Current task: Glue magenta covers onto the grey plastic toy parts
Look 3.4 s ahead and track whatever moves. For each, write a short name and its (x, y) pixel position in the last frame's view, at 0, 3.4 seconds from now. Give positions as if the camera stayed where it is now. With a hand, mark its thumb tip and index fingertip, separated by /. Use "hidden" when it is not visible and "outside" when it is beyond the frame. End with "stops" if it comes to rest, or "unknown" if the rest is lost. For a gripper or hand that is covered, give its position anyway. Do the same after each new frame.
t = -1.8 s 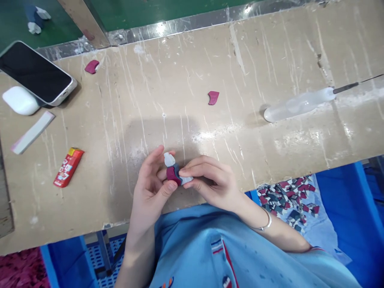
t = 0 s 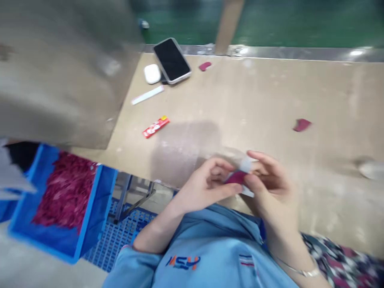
right hand: (240, 174)/(244, 158) (252, 194)/(231, 197)

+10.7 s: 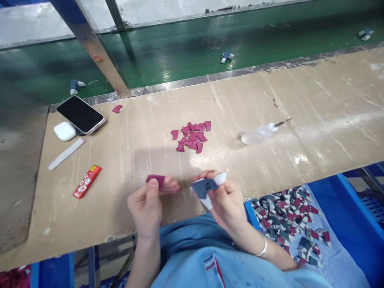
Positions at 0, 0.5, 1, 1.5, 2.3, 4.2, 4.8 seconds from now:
grey and blue plastic toy part: (205, 188) (201, 189) (177, 185) (179, 182) (180, 183) (181, 183) (173, 189)
magenta cover: (155, 180) (172, 159) stops
clear glue bottle with needle tip: (258, 134) (258, 134) (260, 133) (225, 167) (211, 178) hidden (236, 144)
left hand: (156, 176)/(171, 180) (198, 202)/(187, 163) (184, 187)/(170, 166) (185, 188)/(176, 165) (186, 189)/(178, 164) (186, 191)/(178, 164) (182, 195)/(172, 166)
right hand: (213, 188)/(204, 180) (207, 176)/(195, 169) (280, 129)/(250, 127) (229, 166)/(219, 161) (207, 186)/(208, 170) unknown

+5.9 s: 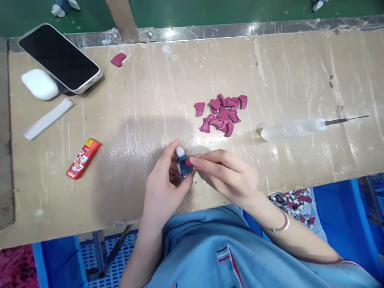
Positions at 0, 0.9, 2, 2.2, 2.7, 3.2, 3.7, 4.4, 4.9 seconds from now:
grey and blue plastic toy part: (184, 165) (181, 167) (196, 170) (195, 171) (206, 161) (212, 159) (214, 156) stops
magenta cover: (189, 162) (188, 171) (192, 177) (187, 179) (182, 153) (178, 153) (210, 163) (211, 161) (210, 159)
left hand: (191, 169)/(179, 142) (195, 176)/(176, 144) (204, 184)/(190, 148) (206, 184)/(191, 147) (172, 165)/(166, 148) (175, 155)/(177, 148) (205, 170)/(216, 154) (211, 166)/(216, 154) (204, 161)/(205, 149)
right hand: (203, 166)/(183, 164) (189, 184)/(178, 169) (205, 187)/(194, 177) (206, 187)/(195, 181) (209, 169)/(204, 165) (215, 167)/(210, 162) (218, 168)/(210, 164) stops

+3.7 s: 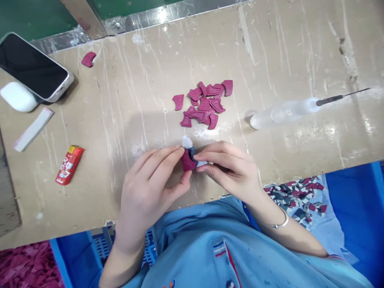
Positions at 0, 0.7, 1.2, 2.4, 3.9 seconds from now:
grey and blue plastic toy part: (191, 154) (192, 154) (191, 153) (202, 176) (200, 184)
magenta cover: (188, 162) (188, 160) (188, 157) (200, 186) (198, 189)
left hand: (185, 168)/(192, 152) (190, 164)/(194, 151) (184, 159)/(183, 147) (202, 184)/(198, 171) (208, 191)/(204, 190)
right hand: (196, 166)/(187, 162) (198, 168)/(185, 162) (198, 167)/(185, 161) (211, 187)/(184, 176) (199, 167)/(169, 183)

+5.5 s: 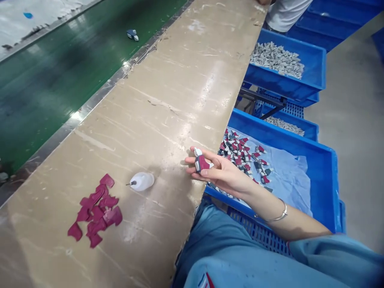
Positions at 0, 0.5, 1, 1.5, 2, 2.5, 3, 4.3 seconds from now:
grey and blue plastic toy part: (200, 162) (226, 149) hidden hidden hidden hidden hidden hidden
magenta cover: (203, 164) (226, 153) hidden hidden hidden hidden hidden hidden
clear glue bottle with needle tip: (142, 182) (142, 182) (142, 182) (127, 245) (148, 243) (141, 271) (138, 275) hidden
grey and blue plastic toy part: hidden hidden outside (124, 284) stops
right hand: (197, 174)/(187, 150) (216, 158)/(219, 130) (173, 189)/(159, 198) (98, 265)/(130, 239) outside/(134, 240) outside/(126, 267) outside/(119, 278) unknown

